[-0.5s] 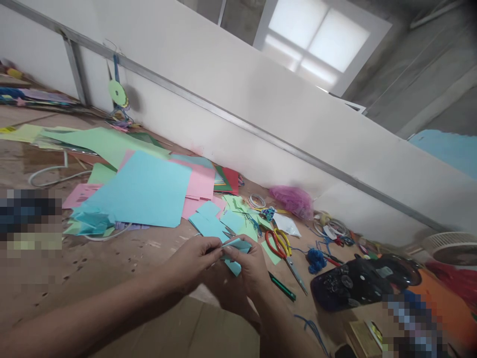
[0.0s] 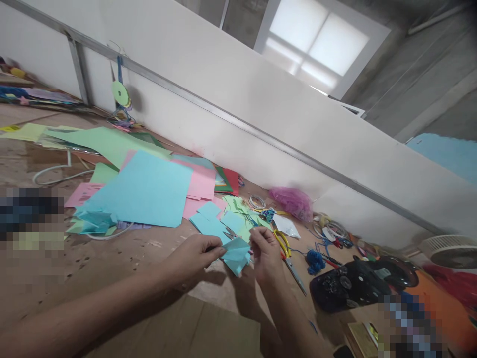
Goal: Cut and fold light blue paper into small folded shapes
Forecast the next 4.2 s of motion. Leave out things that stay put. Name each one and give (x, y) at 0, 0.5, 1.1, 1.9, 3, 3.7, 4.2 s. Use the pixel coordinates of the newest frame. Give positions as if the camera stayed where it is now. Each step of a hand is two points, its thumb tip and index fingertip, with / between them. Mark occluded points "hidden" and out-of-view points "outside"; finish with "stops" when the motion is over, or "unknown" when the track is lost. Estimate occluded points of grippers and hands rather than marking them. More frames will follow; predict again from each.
small folded light blue paper: (236, 249) (238, 238) (249, 233) (243, 236) (229, 230) (198, 324) (188, 322)
left hand: (229, 248)/(216, 260) (229, 241)/(219, 257) (224, 240)/(216, 251) (225, 237)/(223, 251) (224, 237)/(215, 246) outside/(173, 356) outside/(169, 346)
right hand: (252, 231)/(255, 236) (236, 240)/(234, 243) (252, 232)/(252, 235) (246, 235)/(246, 239) (261, 231)/(259, 239) outside outside

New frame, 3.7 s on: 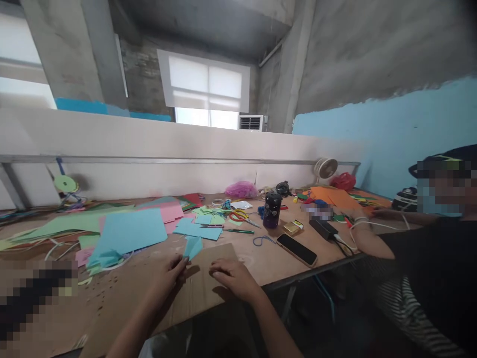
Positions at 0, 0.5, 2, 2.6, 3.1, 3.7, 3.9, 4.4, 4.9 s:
small folded light blue paper: (193, 247) (188, 249) (212, 271) (207, 264) (205, 265) (190, 271) stops
left hand: (194, 258)/(189, 268) (187, 259)/(186, 267) (208, 279)/(204, 289) (204, 274)/(200, 285) (191, 264)/(193, 264) (190, 266)/(193, 269) (192, 270)/(194, 269) (196, 271)/(194, 270) (197, 274)/(200, 271)
right hand: (213, 274)/(207, 270) (215, 274)/(211, 272) (217, 254)/(218, 258) (205, 269)/(203, 267) (210, 267)/(204, 261) (205, 280)/(193, 274) (205, 279)/(195, 274) (201, 273)/(200, 274) (201, 274)/(204, 272)

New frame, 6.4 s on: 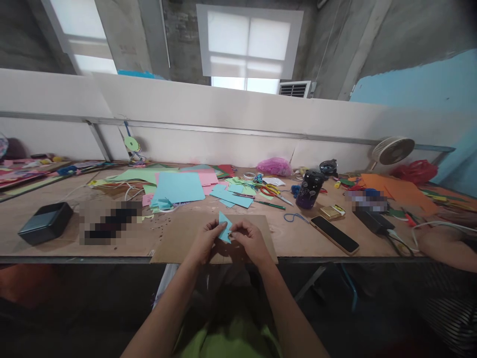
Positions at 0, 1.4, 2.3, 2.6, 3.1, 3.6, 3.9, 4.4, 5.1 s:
small folded light blue paper: (224, 227) (229, 222) (237, 227) (241, 223) (241, 225) stops
left hand: (228, 223)/(229, 225) (230, 228)/(231, 223) (234, 234)/(235, 220) (235, 232)/(236, 231) (234, 229)/(234, 233) (236, 231)/(233, 236) stops
right hand: (234, 234)/(232, 231) (234, 232)/(233, 232) (235, 230)/(237, 231) (240, 226)/(242, 226) stops

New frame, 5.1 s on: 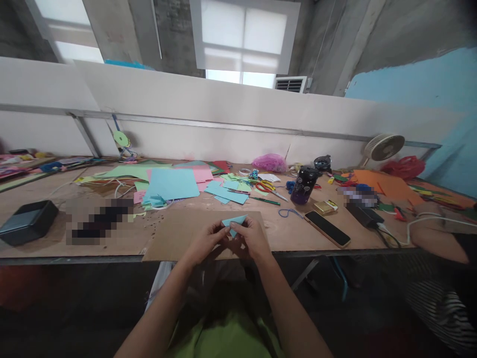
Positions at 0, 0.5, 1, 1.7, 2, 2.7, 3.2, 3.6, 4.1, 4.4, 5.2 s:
small folded light blue paper: (234, 224) (229, 224) (226, 224) (224, 225) (228, 222) (227, 224) (230, 228) (228, 225) (228, 225) (229, 224) (233, 224)
right hand: (232, 224)/(233, 225) (231, 226)/(235, 229) (228, 229)/(231, 234) (225, 230)/(227, 236) (230, 224)/(229, 230) (236, 235)/(228, 227) (234, 238)/(227, 236) (230, 237)/(228, 238) (232, 234)/(230, 235) (232, 232)/(231, 232) (237, 226)/(238, 230)

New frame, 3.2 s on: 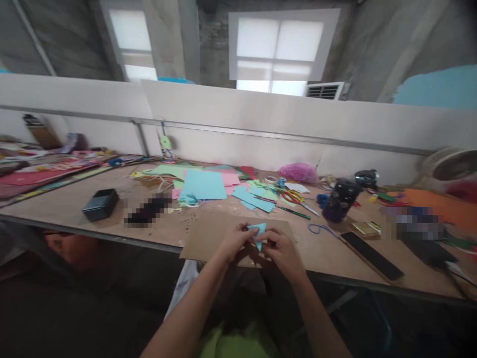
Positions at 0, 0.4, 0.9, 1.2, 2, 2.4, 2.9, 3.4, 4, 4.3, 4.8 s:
right hand: (262, 245)/(255, 241) (258, 244)/(256, 244) (261, 240)/(258, 241) (261, 239)/(259, 239) (265, 234)/(265, 237) (265, 234)/(266, 238) (265, 236)/(266, 239) (265, 236)/(267, 241) (266, 232)/(266, 232) (266, 233)/(268, 228) (263, 236)/(264, 239)

